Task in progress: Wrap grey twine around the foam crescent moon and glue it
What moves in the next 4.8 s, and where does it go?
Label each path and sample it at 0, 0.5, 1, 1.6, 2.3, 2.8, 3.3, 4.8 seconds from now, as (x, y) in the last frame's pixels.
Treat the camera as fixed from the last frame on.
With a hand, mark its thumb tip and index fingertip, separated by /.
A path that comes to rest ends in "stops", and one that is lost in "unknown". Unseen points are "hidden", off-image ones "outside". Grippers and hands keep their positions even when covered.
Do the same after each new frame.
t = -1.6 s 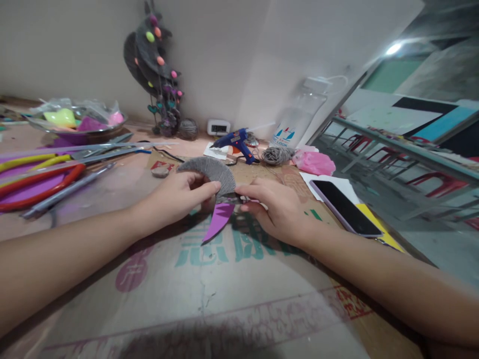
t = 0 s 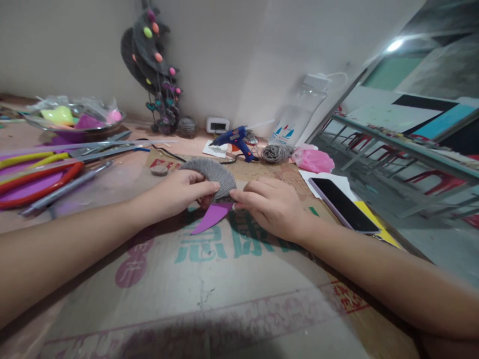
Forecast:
small metal thread snips: (233, 203) (236, 198) (233, 201) (231, 203) (234, 202) (228, 203) (235, 199) (258, 188)
left hand: (219, 185)/(207, 203) (220, 184)/(209, 201) (221, 186)/(209, 203) (219, 187)/(206, 204) (220, 185)/(207, 203) (221, 187)/(207, 203) (221, 185)/(209, 202) (224, 198)/(212, 204)
right hand: (238, 203)/(232, 196) (240, 200)/(236, 190) (238, 203)/(233, 193) (239, 204)/(232, 196) (237, 202)/(232, 193) (242, 205)/(231, 198) (243, 202)/(235, 191) (236, 187)/(246, 200)

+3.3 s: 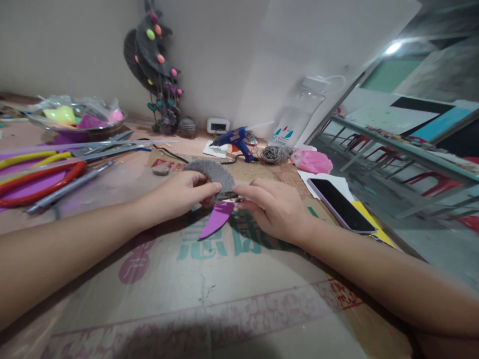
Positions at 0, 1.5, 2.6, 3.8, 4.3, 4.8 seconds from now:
small metal thread snips: (235, 198) (258, 188) (240, 196) (237, 202) stops
left hand: (222, 185)/(210, 201) (224, 197)/(213, 203) (222, 178)/(209, 202) (224, 182)/(211, 204) stops
right hand: (243, 201)/(235, 191) (237, 187)/(246, 199) (244, 199)/(235, 189) (242, 203)/(238, 197) (244, 201)/(239, 197) (241, 204)/(236, 197)

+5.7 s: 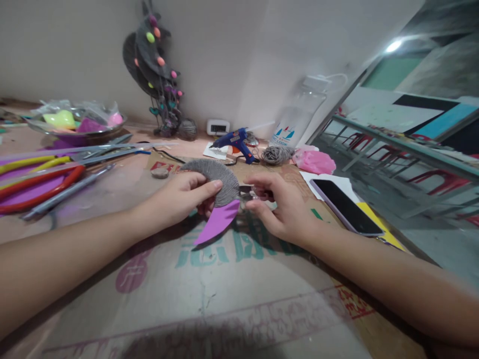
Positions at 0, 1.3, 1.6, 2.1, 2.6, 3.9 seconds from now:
purple foam crescent moon wrapped in grey twine: (228, 184) (234, 170) (235, 170) (233, 171) (235, 169) (228, 181)
small metal thread snips: (249, 192) (265, 189) (267, 187) (264, 193) (266, 187) (260, 190)
left hand: (225, 184)/(212, 206) (224, 194)/(218, 207) (222, 186)/(216, 200) (224, 194)/(219, 201) (208, 180)/(205, 187) (225, 182)/(218, 196)
right hand: (245, 201)/(245, 186) (244, 184)/(244, 198) (245, 183)/(245, 196) (242, 188)/(241, 198) (245, 183)/(243, 195) (236, 191)/(238, 201)

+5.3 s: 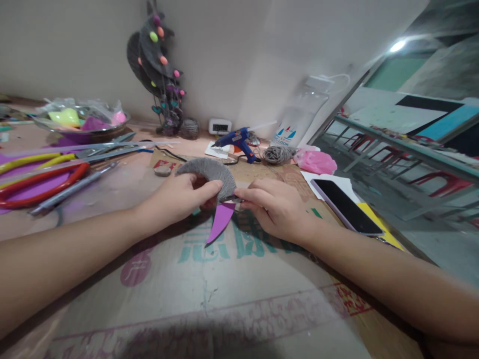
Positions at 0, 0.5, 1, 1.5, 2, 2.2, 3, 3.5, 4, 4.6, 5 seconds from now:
purple foam crescent moon wrapped in grey twine: (225, 182) (225, 183) (225, 182) (225, 182) (225, 183) (225, 183) (227, 178) (232, 175) (233, 173) (232, 174) (230, 175)
small metal thread snips: (237, 200) (235, 201) (234, 202) (236, 200) (232, 203) (233, 203) (254, 203) (258, 189) stops
left hand: (222, 183)/(211, 204) (224, 183)/(213, 203) (224, 182)/(214, 203) (223, 182)/(214, 202) (224, 184)/(214, 204) (224, 184)/(214, 204) (225, 178)/(217, 197) (232, 195)/(222, 202) (230, 190)/(223, 202) (225, 190)/(221, 202) (229, 191)/(219, 204)
right hand: (244, 201)/(235, 194) (244, 202)/(235, 195) (245, 201)/(234, 195) (245, 201)/(237, 194) (241, 204)/(233, 196) (242, 203)/(233, 196) (242, 201)/(245, 202) (240, 193)/(242, 204) (240, 190)/(243, 201) (239, 191)/(244, 202) (237, 193)/(239, 203)

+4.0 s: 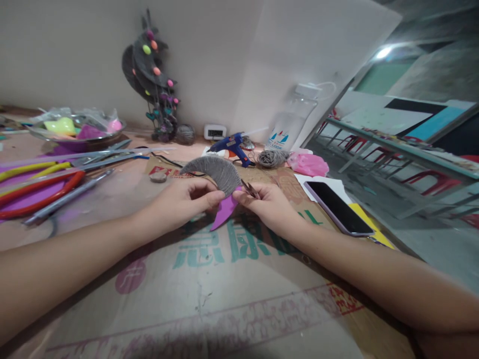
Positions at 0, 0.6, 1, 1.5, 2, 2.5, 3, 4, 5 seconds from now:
purple foam crescent moon wrapped in grey twine: (226, 177) (225, 179) (224, 180) (221, 187) stops
small metal thread snips: (251, 190) (250, 191) (248, 192) (242, 199) (232, 203) (230, 205) (228, 207) (228, 207) (249, 199)
left hand: (224, 194)/(217, 206) (219, 194)/(215, 207) (222, 196)/(213, 209) (219, 184)/(210, 206) (218, 185)/(208, 206) (219, 188)/(207, 209) (219, 188)/(206, 210) (219, 190)/(208, 209) (218, 184)/(210, 204)
right hand: (233, 194)/(236, 205) (232, 196)/(237, 206) (230, 198)/(233, 207) (228, 205)/(232, 204) (237, 206)/(229, 196) (234, 207)/(229, 197) (234, 209)/(228, 199) (233, 211)/(228, 200) (233, 205)/(239, 199)

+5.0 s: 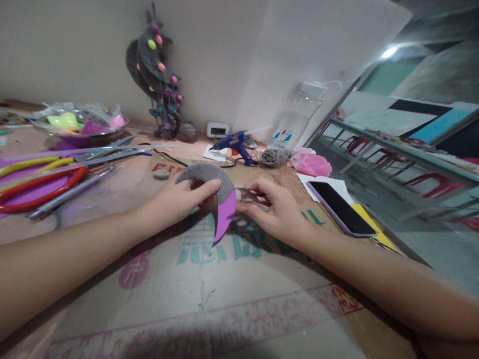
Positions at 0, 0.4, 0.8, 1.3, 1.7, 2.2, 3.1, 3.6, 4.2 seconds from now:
left hand: (222, 182)/(213, 201) (226, 183)/(217, 199) (227, 193)/(215, 206) (223, 193)/(213, 207) (224, 194)/(212, 207) (218, 193)/(211, 206) (220, 194)/(210, 205) (216, 196)/(212, 204) (215, 196)/(210, 204)
right hand: (237, 203)/(242, 197) (235, 196)/(237, 205) (237, 194)/(238, 203) (236, 194)/(236, 202) (234, 195)/(235, 204) (234, 195)/(237, 205) (232, 197)/(236, 208) stops

